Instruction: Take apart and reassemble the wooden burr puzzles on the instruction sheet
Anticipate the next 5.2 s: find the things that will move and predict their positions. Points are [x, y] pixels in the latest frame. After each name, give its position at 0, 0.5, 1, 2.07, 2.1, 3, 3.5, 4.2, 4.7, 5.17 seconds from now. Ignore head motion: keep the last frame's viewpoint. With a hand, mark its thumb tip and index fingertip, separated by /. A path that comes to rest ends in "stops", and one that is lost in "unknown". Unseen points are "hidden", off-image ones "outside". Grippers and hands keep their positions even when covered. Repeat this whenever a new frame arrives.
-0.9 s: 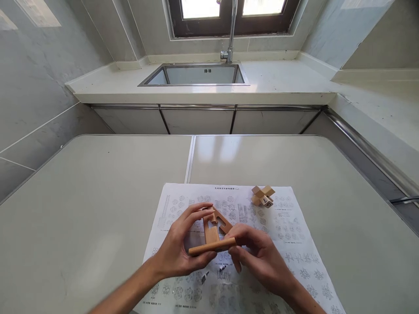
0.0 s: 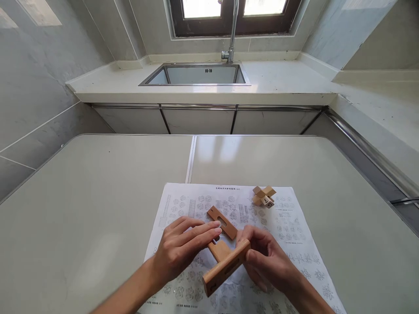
flat brown wooden piece with closed slot: [227, 267] [247, 254] [244, 234] [239, 240] [238, 240] [226, 240] [225, 240] [207, 211] [202, 203] [198, 199]
flat brown wooden piece with side notch: [217, 248] [200, 216] [196, 217] [206, 229] [205, 229] [205, 253] [203, 253] [195, 233] [192, 224] [192, 225]
flat brown wooden piece with side notch: [222, 222] [222, 222] [222, 222] [225, 229] [225, 229] [215, 243] [214, 244] [201, 222] [196, 214] [196, 213]
left hand: [207, 240]/[223, 233] [199, 221]/[207, 211] [197, 218]/[198, 206] [206, 234]/[213, 218] [206, 234]/[213, 218] [221, 261]/[223, 219] [217, 257]/[225, 220] [207, 226]/[209, 202] [201, 216]/[203, 194] [202, 217]/[206, 197]
right hand: [247, 255]/[242, 253] [257, 234]/[246, 234] [244, 218]/[238, 212] [238, 222]/[232, 218] [238, 222]/[232, 218] [231, 232]/[224, 224] [236, 252]/[224, 227] [231, 236]/[223, 221] stops

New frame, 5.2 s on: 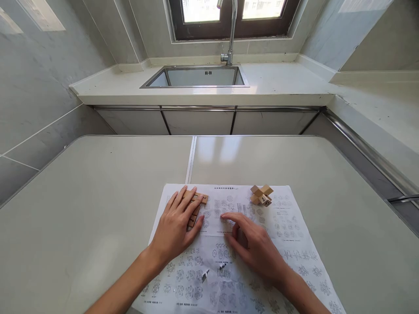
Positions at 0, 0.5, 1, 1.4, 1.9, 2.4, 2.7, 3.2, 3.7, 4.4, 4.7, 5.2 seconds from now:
flat brown wooden piece with closed slot: [197, 197] [185, 191] stops
flat brown wooden piece with side notch: [191, 222] [184, 213] [172, 211] stops
flat brown wooden piece with side notch: [194, 210] [186, 203] [178, 200] stops
pale wooden bar with narrow notch: [261, 195] [261, 195] [261, 195] [261, 195] [261, 195] [248, 206] [226, 249] [222, 263] [219, 258] [220, 253] [219, 246] [221, 247]
pale wooden bar with wide notch: [260, 194] [260, 194] [260, 194] [260, 194] [260, 193] [247, 205] [222, 258] [215, 268] [214, 266] [218, 265] [217, 258] [217, 255]
pale notched wooden bar with letter mark: [263, 198] [263, 198] [263, 198] [263, 198] [263, 198] [250, 208] [225, 247] [213, 255] [212, 252] [214, 244] [212, 238] [215, 233]
left hand: [201, 216]/[205, 196] [193, 206]/[191, 188] [200, 216]/[205, 202] [204, 226]/[214, 223] [204, 227]/[214, 226] [211, 237]/[217, 225] [215, 299]/[231, 228] outside/[229, 250] [221, 299]/[219, 245] [226, 287]/[217, 239] [226, 280]/[214, 235] [226, 276]/[216, 229]
right hand: [230, 233]/[221, 220] [231, 233]/[221, 221] [240, 213]/[234, 218] [266, 195]/[252, 204] [264, 198]/[260, 204] [250, 214]/[251, 240] [236, 262]/[254, 302] [221, 277]/[230, 298] [217, 266]/[221, 282] [221, 256]/[217, 252] [219, 264]/[211, 245] [228, 261]/[212, 233]

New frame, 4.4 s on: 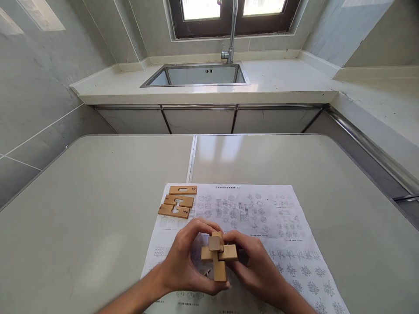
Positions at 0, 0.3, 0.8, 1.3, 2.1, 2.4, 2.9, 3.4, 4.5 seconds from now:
pale wooden bar with narrow notch: [221, 253] [220, 247] [222, 247] [225, 238] [225, 223] stops
pale wooden bar with wide notch: [219, 265] [218, 258] [218, 255] [212, 248] [207, 235] [209, 237] [220, 253] [216, 250] [213, 231]
pale notched wooden bar with letter mark: [215, 244] [213, 238] [217, 233] [212, 230] [207, 219] [210, 221] [220, 235] [220, 239] [232, 214]
left hand: [227, 288]/[218, 239] [228, 280]/[216, 235] [227, 276]/[217, 229] [223, 269]/[212, 223] [215, 252]/[207, 217] [218, 255]/[208, 218] [232, 280]/[221, 227] [225, 273]/[216, 227] [216, 240]/[208, 222]
right hand: [222, 256]/[218, 252] [220, 264]/[212, 245] [230, 261]/[213, 233] [225, 246]/[219, 240] [233, 228]/[231, 222] [232, 229]/[230, 222] [226, 242]/[219, 232] [228, 250]/[220, 245] [238, 223]/[237, 224]

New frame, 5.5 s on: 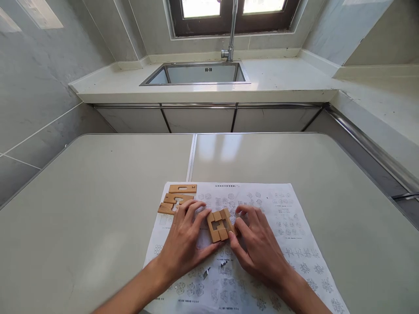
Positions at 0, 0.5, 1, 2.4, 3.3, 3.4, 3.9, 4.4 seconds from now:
pale wooden bar with narrow notch: [221, 226] [221, 226] [215, 236] [165, 240] stops
pale wooden bar with wide notch: [213, 229] [214, 228] [209, 238] [159, 245] stops
pale notched wooden bar with letter mark: [228, 223] [228, 223] [223, 233] [172, 229] stops
left hand: [218, 238]/[214, 212] [217, 237]/[216, 211] [222, 246]/[226, 218] [169, 240]/[153, 223] [150, 178]/[146, 172] unknown
right hand: [234, 232]/[236, 237] [235, 230]/[234, 234] [232, 236]/[225, 236] [232, 236]/[230, 241] [234, 233]/[234, 242] [234, 233]/[235, 242] [232, 234]/[235, 243] [230, 235]/[232, 245]

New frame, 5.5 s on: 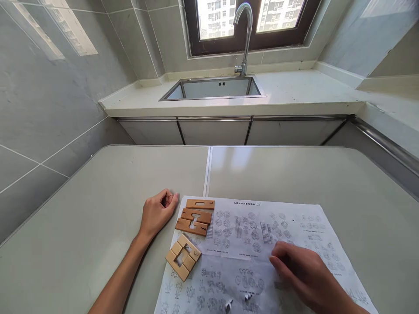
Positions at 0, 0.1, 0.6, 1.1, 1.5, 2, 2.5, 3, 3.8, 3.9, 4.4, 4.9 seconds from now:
flat brown wooden piece with closed slot: [200, 204] [200, 204] [201, 203] [202, 203] [204, 202] [248, 219] [250, 226] [253, 226] [243, 213] [246, 216] [251, 220] [254, 221]
flat brown wooden piece with side notch: [191, 228] [191, 228] [191, 228] [193, 226] [197, 222] [248, 246] [253, 264] [257, 275] [268, 244] [267, 238] [270, 234] [273, 234]
flat brown wooden piece with side notch: [196, 215] [196, 215] [196, 215] [197, 214] [200, 211] [248, 231] [254, 243] [260, 243] stops
left hand: [178, 196]/[169, 206] [179, 196]/[171, 206] [186, 203]/[183, 203] [195, 228]/[201, 206] [197, 227]/[202, 207] [246, 252]/[245, 225] [246, 232]/[244, 228] [247, 228]/[248, 235] [242, 220]/[243, 218] [245, 224]/[246, 221] [252, 235]/[253, 224] [250, 236]/[257, 220]
right hand: [271, 258]/[279, 272] [271, 261]/[280, 276] [271, 260]/[279, 276] [271, 258]/[279, 275] [270, 257]/[277, 272] [273, 253]/[278, 265] [269, 259]/[263, 251] [266, 282]/[268, 266] [279, 242]/[279, 241] [282, 238]/[276, 233] [287, 237]/[281, 228] [286, 235]/[282, 229]

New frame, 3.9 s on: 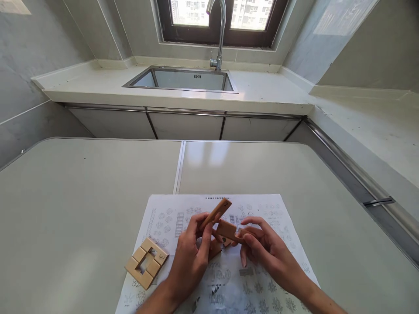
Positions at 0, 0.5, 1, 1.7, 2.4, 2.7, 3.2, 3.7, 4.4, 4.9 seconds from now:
flat brown wooden piece with closed slot: [215, 215] [219, 218] [222, 219] [225, 218] [227, 217] [227, 218] [228, 217] [227, 217] [230, 218] [233, 221]
left hand: [212, 223]/[215, 219] [219, 233]/[221, 222] [218, 235]/[224, 218] [220, 237]/[227, 211] [219, 238]/[229, 214] [219, 241]/[229, 216] [222, 241]/[232, 215] [222, 245]/[228, 216] [225, 245]/[235, 218] [224, 244]/[238, 220]

